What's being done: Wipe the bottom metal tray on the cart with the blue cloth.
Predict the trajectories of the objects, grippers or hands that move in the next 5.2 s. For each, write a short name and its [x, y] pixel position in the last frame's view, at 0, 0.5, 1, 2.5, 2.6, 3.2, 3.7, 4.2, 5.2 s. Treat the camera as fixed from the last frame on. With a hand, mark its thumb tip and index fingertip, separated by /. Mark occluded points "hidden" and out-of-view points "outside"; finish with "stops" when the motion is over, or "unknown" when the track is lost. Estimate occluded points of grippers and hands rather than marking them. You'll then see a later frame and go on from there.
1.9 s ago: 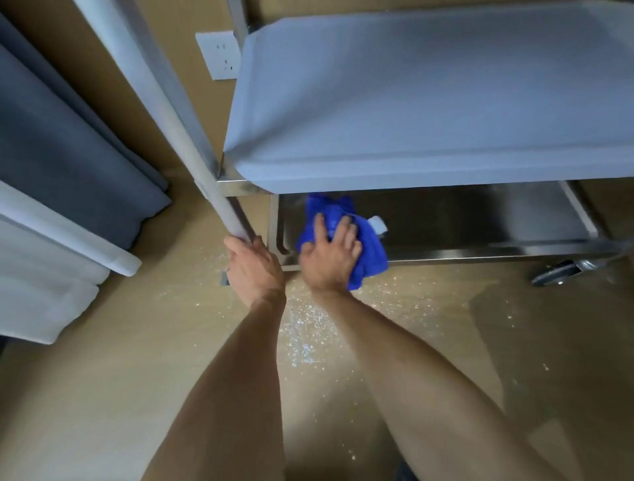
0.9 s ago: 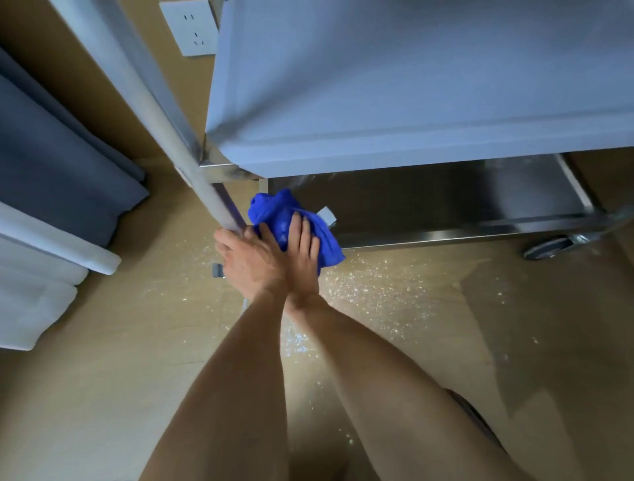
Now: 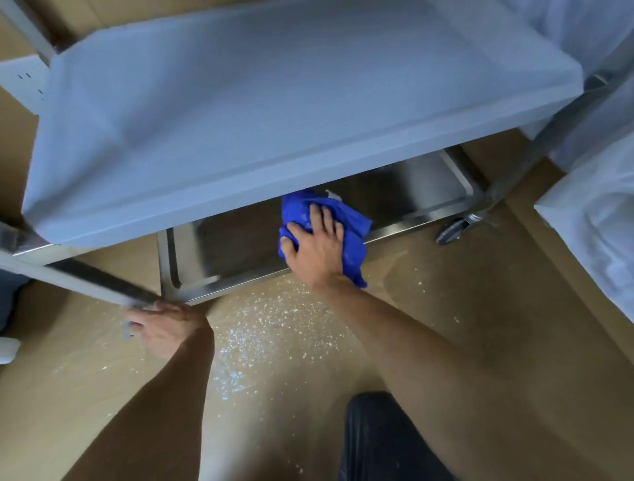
blue cloth: [323, 231] [413, 212] [357, 224] [224, 270] [266, 248] [193, 261] [325, 230] [202, 262] [340, 227]
right hand: [288, 238]/[294, 229] [392, 213]/[404, 204] [330, 232]/[335, 213] [223, 280]/[232, 261] [259, 253]/[272, 237] [164, 263]/[171, 249] [311, 239]/[329, 218] [192, 287]/[190, 261] [320, 240]/[337, 224]

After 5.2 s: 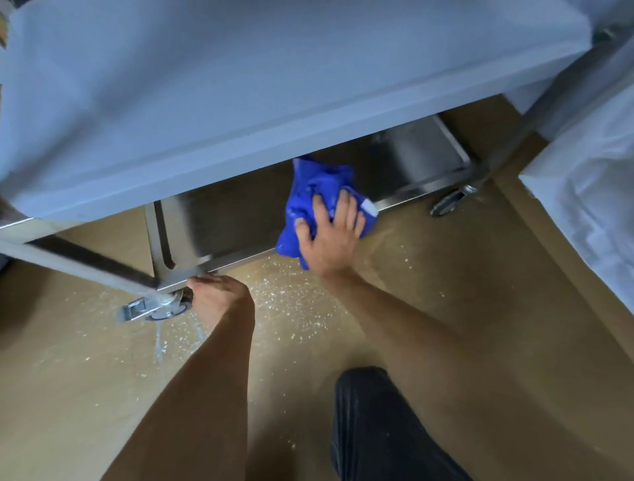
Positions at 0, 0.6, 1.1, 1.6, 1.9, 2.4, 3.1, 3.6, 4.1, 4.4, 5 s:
blue cloth: [323, 205] [455, 164] [334, 207] [376, 194] [354, 189] [188, 277] [260, 229] [187, 306] [318, 377] [326, 389] [333, 401]
left hand: [204, 274]/[207, 283] [284, 214]/[275, 216] [277, 222]/[274, 228] [134, 301]/[99, 309] [114, 272]/[114, 283] [110, 274]/[108, 287] [117, 269]/[114, 286] [133, 294]/[124, 295] [302, 378]/[311, 380] [328, 353]/[320, 350] [265, 376]/[262, 341]
right hand: [303, 220]/[320, 202] [448, 164]/[481, 163] [309, 223]/[327, 218] [351, 210]/[380, 188] [324, 190]/[340, 164] [157, 301]/[157, 274] [235, 251]/[247, 223] [204, 334]/[189, 301] [316, 316]/[304, 321] [326, 330]/[318, 335] [292, 330]/[315, 317]

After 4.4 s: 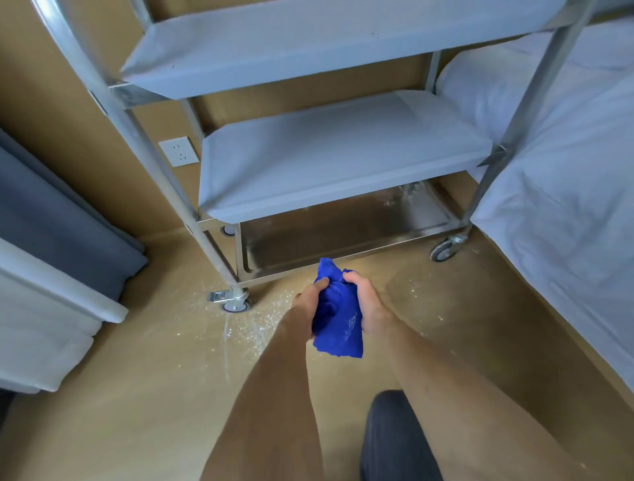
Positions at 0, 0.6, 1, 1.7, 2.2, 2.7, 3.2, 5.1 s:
blue cloth: [337, 310] [339, 305] [331, 301] [365, 325] [364, 310] [369, 282] [427, 221] [443, 210]
left hand: [338, 279]/[336, 292] [308, 280]/[308, 268] [310, 263]/[313, 245] [327, 270]/[318, 285] [359, 284]/[357, 285] [365, 255]/[367, 254] [325, 260]/[324, 263] [314, 256]/[315, 251]
right hand: [339, 279]/[336, 286] [323, 258]/[334, 270] [337, 272]/[336, 277] [348, 275]/[349, 287] [391, 248]/[369, 274] [379, 250]/[364, 263] [405, 223]/[426, 211] [420, 215]/[438, 205]

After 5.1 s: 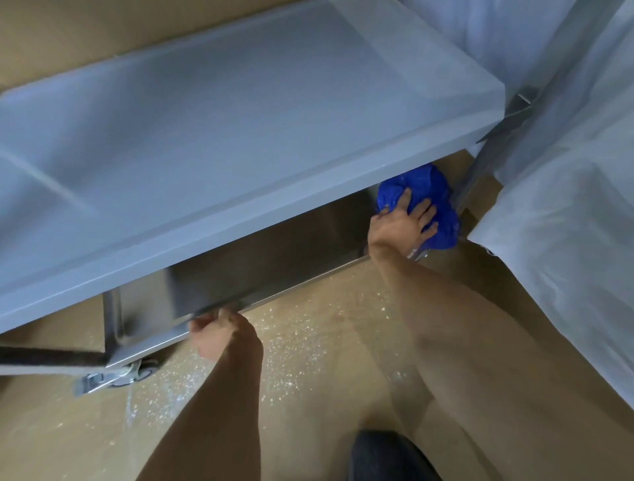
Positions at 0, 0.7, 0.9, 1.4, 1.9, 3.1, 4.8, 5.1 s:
blue cloth: [420, 202] [419, 216] [418, 213] [276, 274] [130, 330] [352, 248] [189, 324] [138, 337]
left hand: [220, 318]/[219, 315] [224, 316]/[219, 313] [221, 319]/[220, 312] [42, 357]/[38, 370] [41, 355]/[51, 369] [150, 361]/[135, 358] [45, 373]/[56, 379] [62, 372]/[64, 376]
right hand: [386, 212]/[411, 193] [390, 235]/[409, 209] [392, 236]/[407, 218] [252, 291]/[267, 255] [106, 365]/[92, 327] [324, 253]/[349, 236] [164, 361]/[168, 322] [152, 372]/[115, 339]

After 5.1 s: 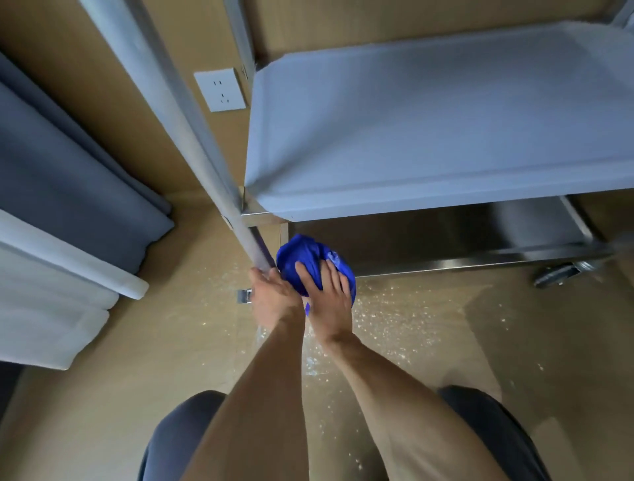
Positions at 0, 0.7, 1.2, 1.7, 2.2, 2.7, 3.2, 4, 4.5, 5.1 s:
blue cloth: [315, 268] [430, 318] [436, 374] outside hidden hidden hidden [487, 220] stops
three-tier metal cart: [436, 129] [436, 129] [436, 129] [436, 129] [436, 129] [436, 129] [436, 129] [487, 107] [516, 95] [522, 133]
left hand: [273, 273]/[267, 277] [339, 297]/[335, 301] [416, 336]/[405, 340] outside unknown
right hand: [314, 300]/[303, 263] [449, 291]/[432, 288] [457, 322]/[425, 339] outside unknown

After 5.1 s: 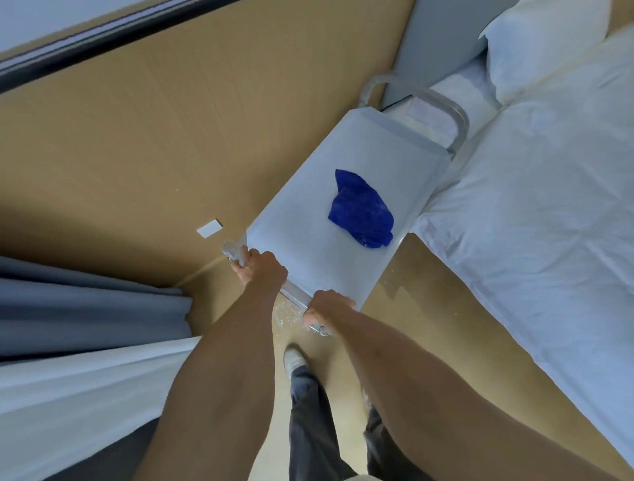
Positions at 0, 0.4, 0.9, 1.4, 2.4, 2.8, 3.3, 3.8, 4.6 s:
blue cloth: [361, 209] [361, 209] [361, 209] [361, 209] [361, 209] [361, 209] [361, 209] [361, 209] [294, 167]
three-tier metal cart: [349, 208] [368, 236] [384, 274] [371, 313] [371, 287] [353, 268] [342, 239] [319, 201] [304, 184]
left hand: [271, 269]/[266, 268] [326, 334]/[319, 329] [402, 416]/[397, 427] outside [438, 411]/[427, 394] [365, 350]/[356, 349] [344, 297]/[343, 300] [335, 235]/[333, 240] [290, 217]/[284, 216]
right hand: [313, 317]/[319, 308] [380, 367]/[376, 365] [468, 431]/[458, 420] [498, 463]/[491, 448] [486, 358]/[474, 346] [421, 334]/[424, 334] [407, 280]/[403, 280] [385, 229]/[382, 229] [308, 194]/[301, 170]

